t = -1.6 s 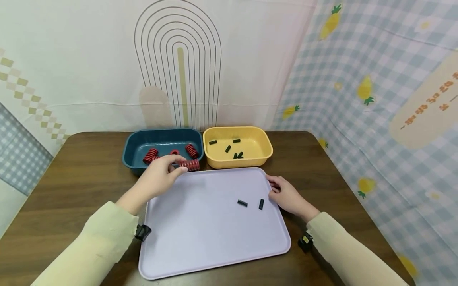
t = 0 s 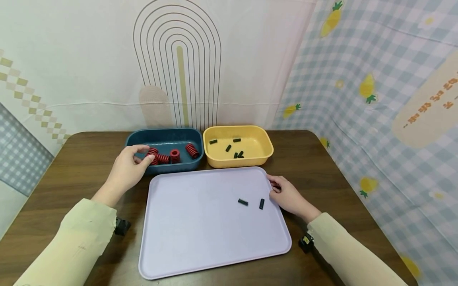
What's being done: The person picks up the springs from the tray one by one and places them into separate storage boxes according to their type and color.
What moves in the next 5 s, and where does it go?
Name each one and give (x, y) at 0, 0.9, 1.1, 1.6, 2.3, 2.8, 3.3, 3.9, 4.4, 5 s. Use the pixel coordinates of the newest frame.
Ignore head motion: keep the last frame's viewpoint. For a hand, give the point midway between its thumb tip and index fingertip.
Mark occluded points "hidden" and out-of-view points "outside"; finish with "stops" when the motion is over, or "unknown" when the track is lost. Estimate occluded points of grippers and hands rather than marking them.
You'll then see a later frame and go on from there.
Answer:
small dark green spring: (243, 202) (243, 202) (243, 202) (243, 202) (243, 202) (243, 202) (243, 202) (242, 202) (233, 174) (221, 148)
left hand: (154, 152) (205, 176) (217, 182) (233, 191) (239, 201) (241, 201) (242, 202) (240, 202) (231, 176) (221, 151)

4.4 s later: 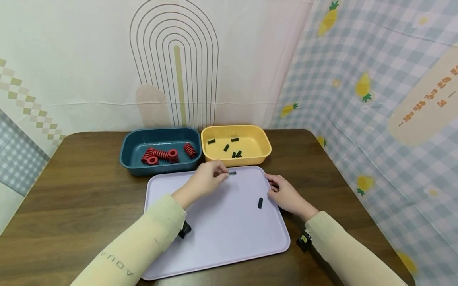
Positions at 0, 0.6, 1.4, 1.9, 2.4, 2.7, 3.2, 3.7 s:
small dark green spring: (232, 173) (219, 147) (221, 147) stops
small dark green spring: (260, 203) (260, 203) (260, 203) (260, 203) (260, 203) (260, 202) (259, 204) (245, 201)
left hand: (230, 175) (219, 150) (223, 155) (244, 180) (261, 200) (263, 204) (262, 206) (248, 203)

